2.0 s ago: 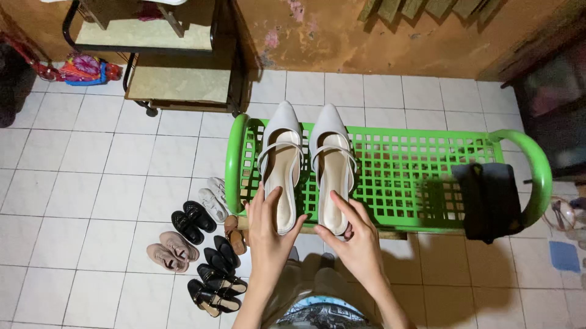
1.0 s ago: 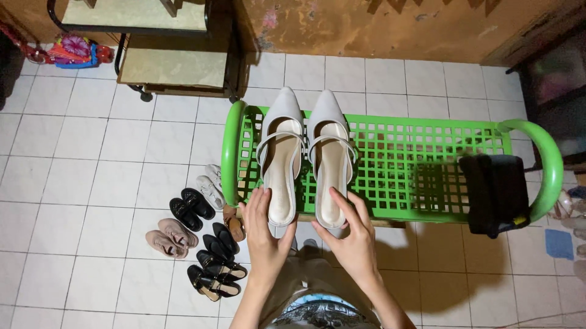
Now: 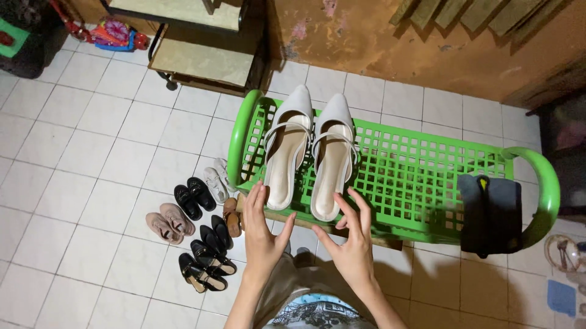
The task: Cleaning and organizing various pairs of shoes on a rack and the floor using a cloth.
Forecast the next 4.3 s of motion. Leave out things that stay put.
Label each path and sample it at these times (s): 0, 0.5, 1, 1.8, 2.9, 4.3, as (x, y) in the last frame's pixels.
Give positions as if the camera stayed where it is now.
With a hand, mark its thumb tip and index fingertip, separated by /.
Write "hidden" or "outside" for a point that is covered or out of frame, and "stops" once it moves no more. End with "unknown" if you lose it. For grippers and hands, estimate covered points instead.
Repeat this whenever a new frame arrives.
brown cross-strap sandal: hidden hidden (221, 217) (221, 217) (256, 212) (247, 211)
left hand: (293, 214)/(262, 185) (267, 241)/(237, 225) (184, 278)/(157, 268) (190, 259)/(175, 251) (254, 233)/(242, 226) (242, 236)/(227, 227)
right hand: (315, 228)/(337, 195) (298, 250)/(306, 233) (221, 270)/(220, 255) (220, 239)/(219, 229) (259, 231)/(258, 216) (246, 236)/(250, 218)

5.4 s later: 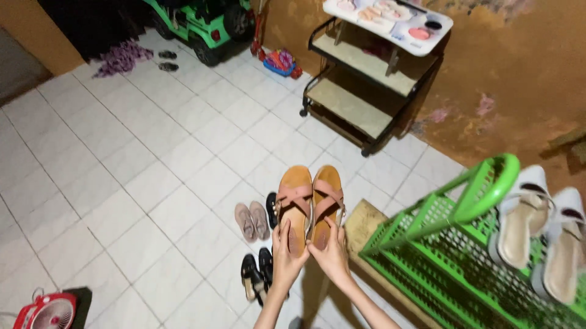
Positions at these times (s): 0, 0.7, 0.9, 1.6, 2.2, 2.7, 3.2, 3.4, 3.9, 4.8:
brown cross-strap sandal: (294, 206) (319, 224) (348, 245) (449, 289) (461, 239) (456, 235) (469, 227) (471, 229) (474, 234) (474, 234)
brown cross-strap sandal: (327, 205) (362, 222) (390, 246) (480, 298) (489, 262) (482, 256) (489, 257) (478, 261) (473, 261) (479, 289)
left hand: (309, 246)/(287, 219) (335, 275)/(310, 241) (358, 300)/(338, 261) outside/(433, 306) (452, 265)/(454, 234) (454, 246)/(450, 227) (465, 251)/(457, 232) (479, 258)/(477, 239) (470, 248)/(459, 249) (461, 282)/(445, 265)
right hand: (308, 243)/(328, 218) (335, 270)/(364, 241) (360, 292)/(392, 266) outside/(479, 317) (464, 273)/(498, 256) (466, 257)/(493, 248) (474, 253)/(501, 245) (486, 253)/(497, 249) (499, 246)/(511, 246) (519, 315)/(520, 302)

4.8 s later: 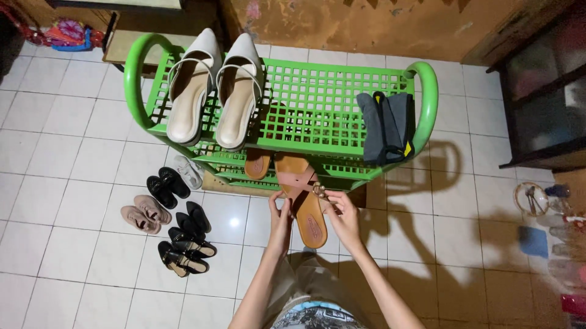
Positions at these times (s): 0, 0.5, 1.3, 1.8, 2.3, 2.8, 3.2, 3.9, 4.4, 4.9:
brown cross-strap sandal: (302, 199) (299, 212) (298, 209) (290, 211) (275, 212) (276, 213) (277, 211) (282, 178) (287, 161) (294, 160)
dark grey cloth with yellow trim: (386, 127) (386, 127) (386, 127) (388, 120) (370, 118) (306, 140) (296, 154) (315, 134) (327, 124) (336, 107)
left hand: (287, 201)/(283, 193) (262, 205)/(285, 189) (262, 195)/(293, 179) (255, 190)/(292, 182) (242, 187)/(282, 183) (248, 180)/(287, 183) (258, 175)/(297, 184) (270, 210)/(252, 180) (271, 209)/(250, 175) (271, 206)/(255, 169)
right hand: (326, 204)/(325, 194) (327, 211)/(325, 201) (357, 165)/(369, 152) (357, 133)/(387, 102) (359, 135)/(365, 118) (312, 150)/(300, 142) (283, 167)/(291, 155) (301, 139)/(307, 133) (310, 115)/(311, 114) (338, 114)/(345, 99)

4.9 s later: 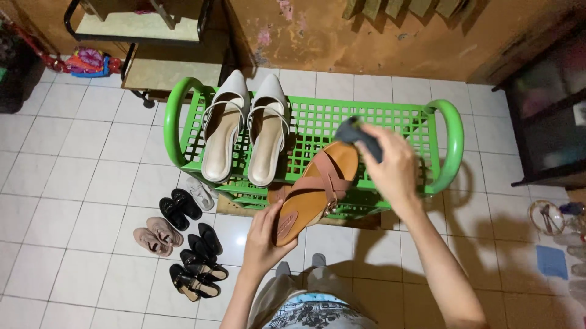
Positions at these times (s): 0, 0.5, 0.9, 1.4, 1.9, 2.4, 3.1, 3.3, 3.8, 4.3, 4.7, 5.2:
dark grey cloth with yellow trim: (358, 138) (347, 154) (378, 138) (382, 139) (364, 147) (366, 147) (371, 160) (375, 154) (351, 159) (351, 180) (342, 170) (349, 181)
right hand: (360, 145)/(366, 130) (339, 169)/(347, 146) (385, 128)/(392, 121) (372, 159)/(367, 144) (366, 142)/(367, 136) (364, 159)/(372, 140) (364, 171)/(376, 155) (375, 165)/(383, 150) (346, 182)/(346, 168) (353, 196)/(350, 177) (342, 185)/(343, 170) (354, 196)/(350, 179)

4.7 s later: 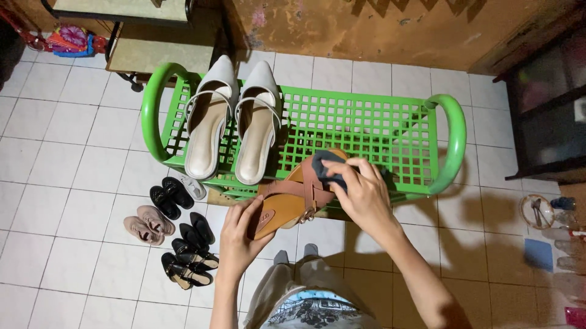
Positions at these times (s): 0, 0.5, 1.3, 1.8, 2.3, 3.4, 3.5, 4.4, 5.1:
brown cross-strap sandal: (298, 192) (301, 192) (302, 193) (291, 199) (289, 195) (301, 181) (303, 182) (309, 183) (310, 191)
dark grey cloth with yellow trim: (331, 170) (339, 181) (340, 183) (331, 165) (328, 164) (348, 158) (358, 149) (359, 160) (331, 169)
left hand: (272, 232)/(260, 197) (272, 234)/(259, 195) (277, 231)/(260, 203) (274, 238)/(253, 212) (270, 236)/(250, 211) (277, 221)/(259, 195) (278, 221)/(260, 194) (284, 220)/(269, 192) (286, 225)/(273, 193)
right hand: (332, 185)/(332, 169) (343, 196)/(340, 178) (346, 199)/(335, 180) (334, 181)/(323, 160) (334, 178)/(326, 157) (351, 172)/(352, 151) (360, 159)/(363, 139) (360, 170)/(364, 151) (340, 182)/(328, 163)

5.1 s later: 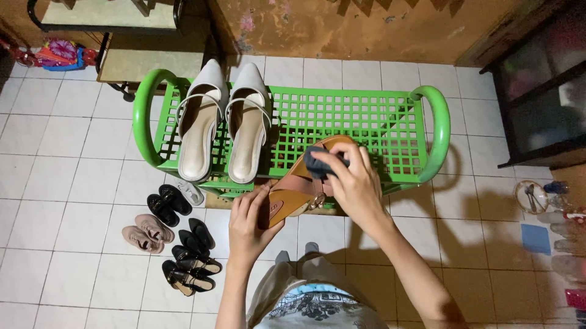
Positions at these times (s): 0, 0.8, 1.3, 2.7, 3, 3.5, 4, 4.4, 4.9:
brown cross-strap sandal: (302, 185) (307, 181) (303, 183) (299, 164) (306, 160) (320, 156) (327, 151) (323, 152) (323, 146)
dark grey cloth with yellow trim: (321, 162) (286, 183) (314, 181) (342, 197) (337, 188) (356, 154) (353, 148) (338, 153) (343, 155)
left hand: (280, 221)/(265, 188) (281, 222)/(266, 189) (280, 220)/(265, 189) (289, 205)/(262, 180) (306, 205)/(277, 175) (349, 220)/(321, 181) (321, 195)/(310, 180) (319, 173)/(296, 131) (319, 177)/(296, 137)
right hand: (331, 174)/(318, 156) (303, 194)/(279, 180) (333, 195)/(306, 178) (347, 188)/(347, 172) (339, 173)/(340, 158) (349, 143)/(351, 133) (361, 155)/(355, 140) (340, 165)/(344, 152) (334, 196)/(335, 161)

